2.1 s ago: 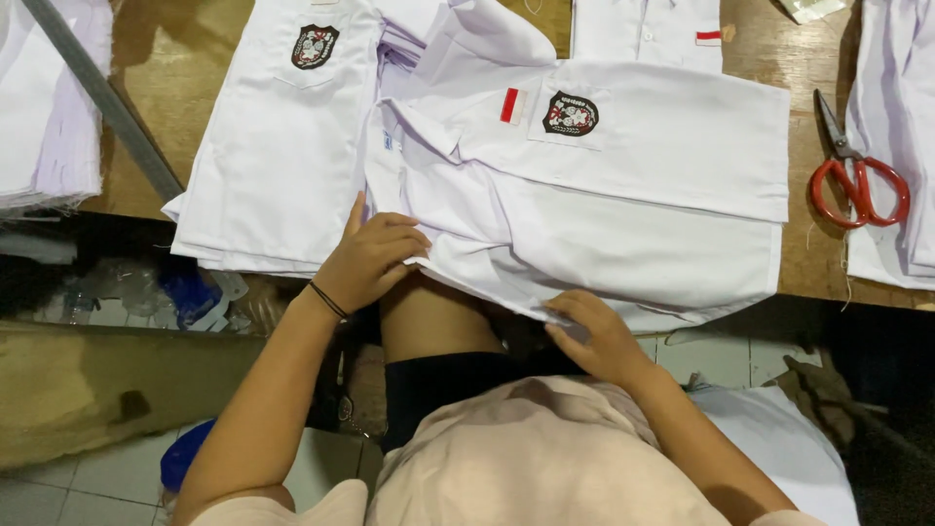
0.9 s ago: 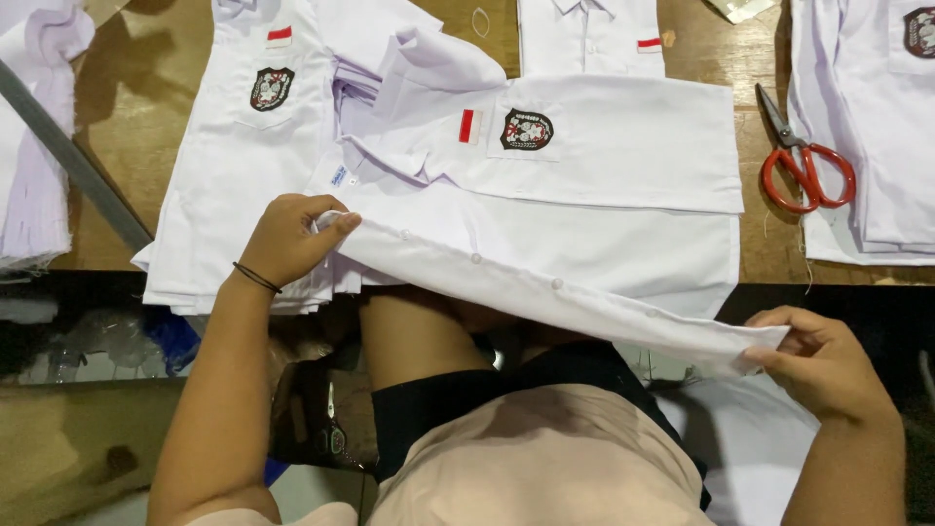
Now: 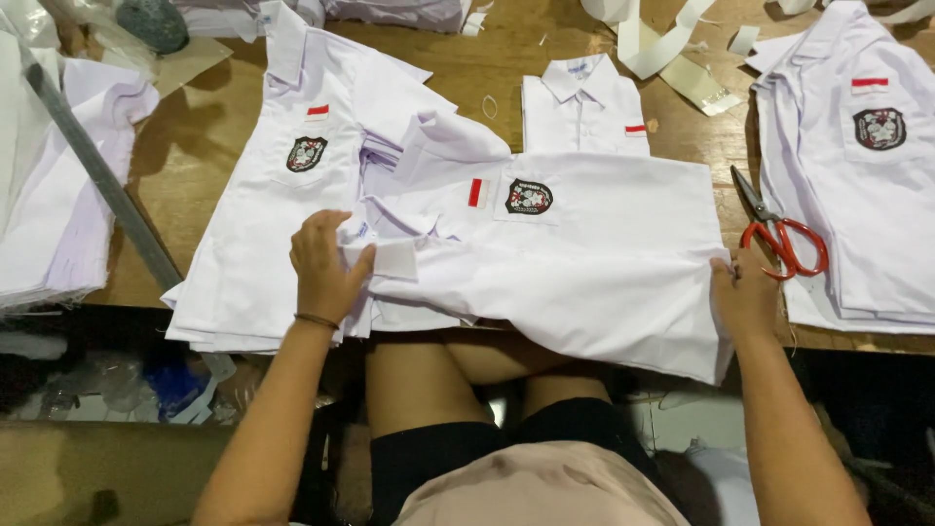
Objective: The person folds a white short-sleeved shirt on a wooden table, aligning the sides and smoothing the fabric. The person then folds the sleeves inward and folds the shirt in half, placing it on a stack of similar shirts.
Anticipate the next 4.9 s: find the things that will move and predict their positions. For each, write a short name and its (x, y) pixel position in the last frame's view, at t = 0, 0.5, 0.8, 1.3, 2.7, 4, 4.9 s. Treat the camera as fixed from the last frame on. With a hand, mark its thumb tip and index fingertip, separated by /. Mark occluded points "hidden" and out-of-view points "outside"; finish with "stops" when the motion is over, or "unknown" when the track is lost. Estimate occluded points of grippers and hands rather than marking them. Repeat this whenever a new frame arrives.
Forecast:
white short-sleeved shirt: (544, 248) (537, 245) (543, 247) (540, 255) (540, 272) (531, 280) (535, 225)
left hand: (370, 249)/(348, 219) (401, 290)/(382, 270) (419, 266)/(386, 229) (399, 242)/(390, 249) (402, 272)/(378, 257) (404, 122)/(394, 130) (434, 225)/(417, 214)
right hand: (718, 260)/(721, 269) (715, 256)/(720, 273) (713, 258)/(717, 270) (716, 266)/(722, 276) (713, 276)/(727, 271) (707, 237)/(720, 258) (710, 260)/(735, 251)

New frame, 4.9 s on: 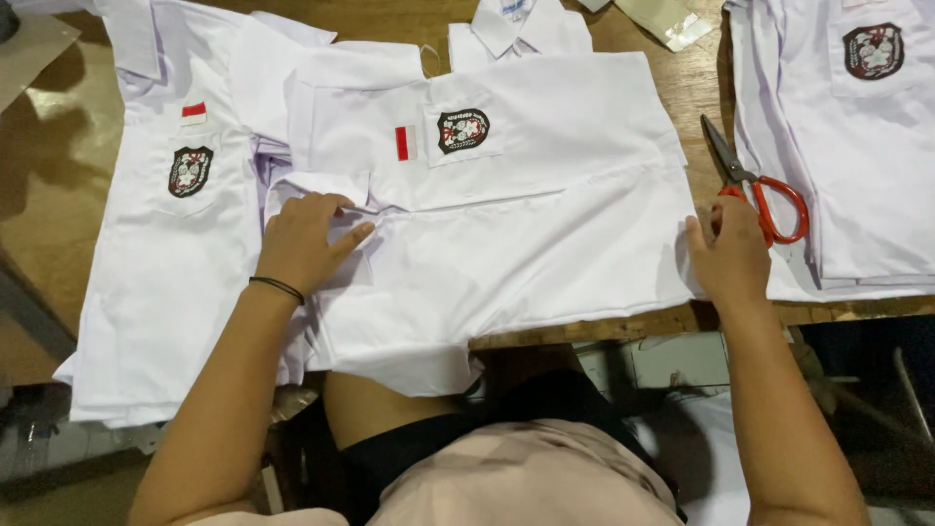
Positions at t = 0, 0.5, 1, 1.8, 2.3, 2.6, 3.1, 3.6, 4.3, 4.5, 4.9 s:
white short-sleeved shirt: (489, 203) (487, 192) (481, 195) (496, 183) stops
left hand: (369, 227)/(348, 212) (325, 223)/(310, 228) (352, 224)/(342, 199) (498, 264)/(477, 220) (421, 257)/(399, 220) (414, 257)/(394, 220) (411, 253)/(393, 217) (409, 254)/(394, 220) (454, 251)/(444, 216) (491, 249)/(481, 218) (474, 250)/(455, 210)
right hand: (687, 222)/(715, 209) (715, 256)/(724, 245) (709, 255)/(713, 248) (510, 252)/(520, 212) (637, 217)/(656, 183) (626, 208)/(650, 175) (398, 272)/(408, 230) (584, 230)/(606, 191) (537, 257)/(544, 213) (493, 257)/(486, 218) (535, 231)/(548, 191)

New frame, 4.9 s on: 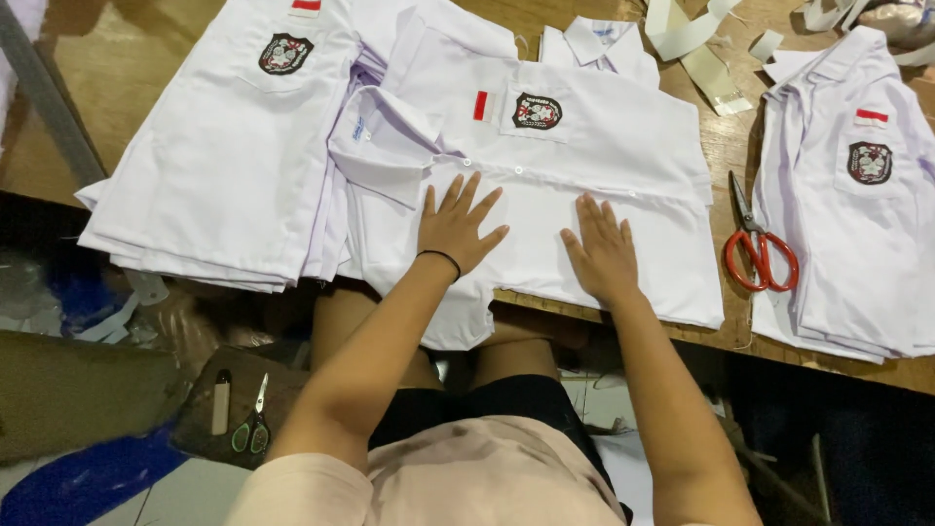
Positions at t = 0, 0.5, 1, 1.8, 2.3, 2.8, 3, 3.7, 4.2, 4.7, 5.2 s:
white short-sleeved shirt: (535, 174) (535, 174) (535, 174) (535, 174) (535, 174) (535, 174) (535, 174) (535, 174) (560, 190) stops
left hand: (507, 229)/(497, 192) (445, 216)/(435, 182) (422, 222)/(420, 193) (505, 234)/(499, 202) (455, 230)/(437, 192) (452, 226)/(431, 187) (456, 226)/(434, 186) (453, 230)/(439, 198) (522, 308)/(527, 286) (523, 310)/(527, 297) (523, 307)/(526, 297)
right hand: (562, 230)/(579, 203) (654, 244)/(677, 224) (644, 242)/(670, 221) (550, 238)/(560, 208) (662, 247)/(683, 226) (470, 234)/(484, 191) (475, 239)/(483, 206) (658, 293)/(666, 267) (734, 312)/(735, 310) (731, 328)/(734, 332) (737, 336)/(755, 319)

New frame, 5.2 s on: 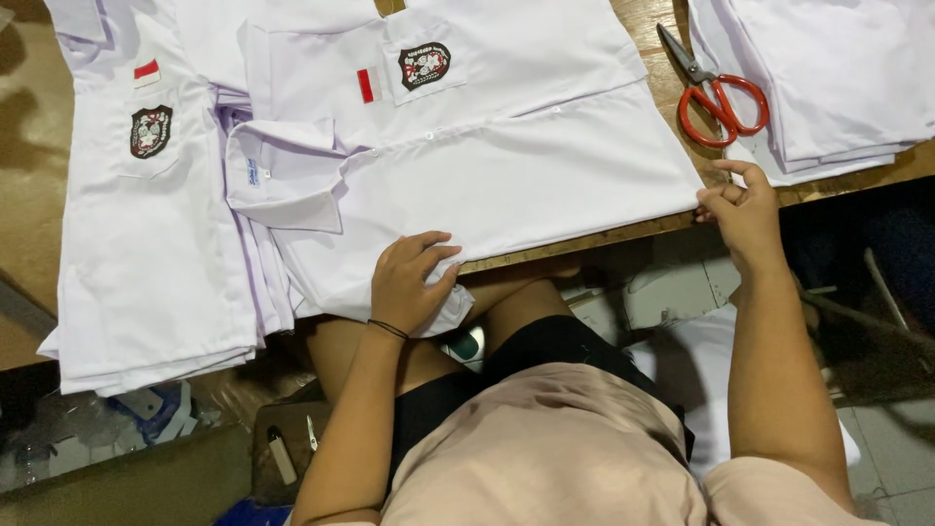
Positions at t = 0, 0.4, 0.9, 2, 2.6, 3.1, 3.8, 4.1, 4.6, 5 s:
left hand: (456, 266)/(456, 254) (460, 265)/(459, 259) (518, 203)/(499, 170) (513, 202)/(496, 167) (511, 203)/(497, 164) (516, 205)/(499, 168) stops
right hand: (701, 194)/(715, 167) (717, 183)/(722, 160) (536, 178)/(545, 146) (548, 138)/(563, 106) (596, 106)/(614, 74) (513, 182)/(537, 143) (607, 156)/(628, 121) (570, 142)/(586, 108) (555, 154)/(566, 119) (582, 133)/(599, 101)

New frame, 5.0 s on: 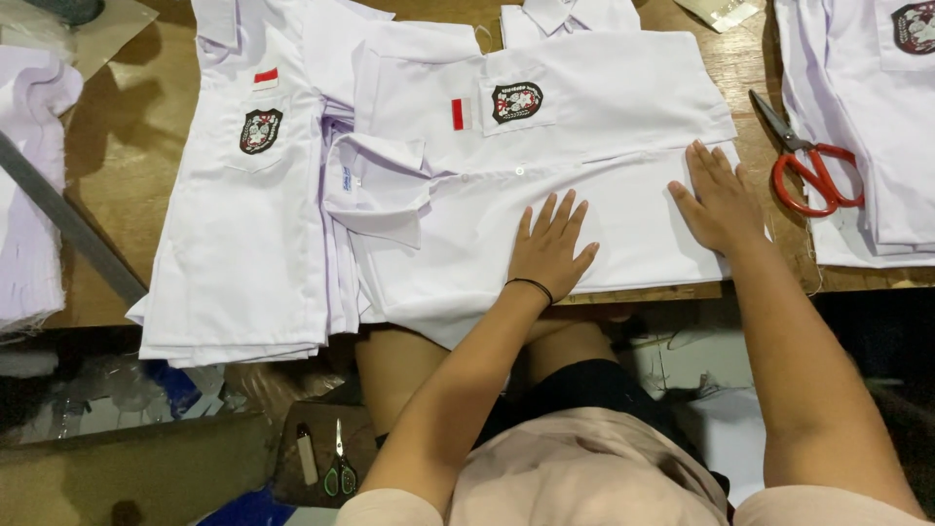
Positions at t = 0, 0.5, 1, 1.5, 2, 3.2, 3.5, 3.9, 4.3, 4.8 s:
left hand: (595, 245)/(583, 207) (598, 241)/(586, 202) (532, 238)/(525, 201) (449, 229)/(431, 192) (460, 238)/(457, 205) (466, 224)/(447, 190) (452, 227)/(431, 195) (500, 216)/(490, 187) (526, 221)/(522, 190) (467, 228)/(448, 196)
right hand: (672, 181)/(690, 153) (612, 223)/(626, 192) (617, 217)/(628, 185) (618, 212)/(628, 182) (603, 214)/(610, 184) (621, 197)/(641, 165) (674, 188)/(699, 159) (581, 199)/(593, 163) (533, 217)/(541, 183) (654, 196)/(677, 165)

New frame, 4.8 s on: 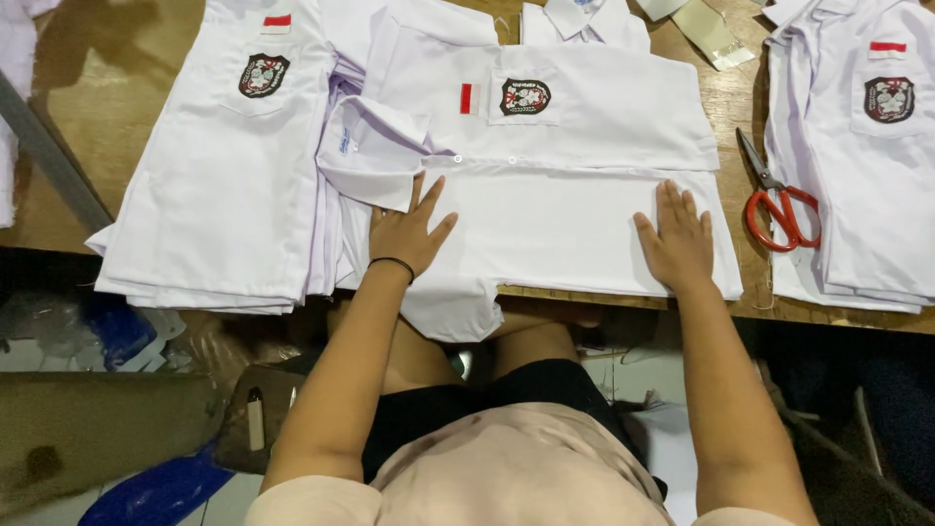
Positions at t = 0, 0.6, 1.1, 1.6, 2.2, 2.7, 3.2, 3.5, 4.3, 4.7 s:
left hand: (453, 217)/(437, 182) (464, 214)/(450, 185) (521, 225)/(523, 194) (492, 222)/(483, 188) (435, 228)/(424, 197) (525, 226)/(525, 198) (484, 232)/(479, 200) (448, 236)/(440, 201) (417, 248)/(401, 226) (401, 255)/(389, 237)
right hand: (637, 215)/(662, 190) (600, 223)/(619, 191) (525, 223)/(528, 194) (590, 218)/(604, 190) (664, 223)/(688, 198) (525, 235)/(530, 200) (607, 226)/(623, 196) (653, 226)/(671, 200) (665, 228)/(687, 203) (683, 219)/(692, 205)

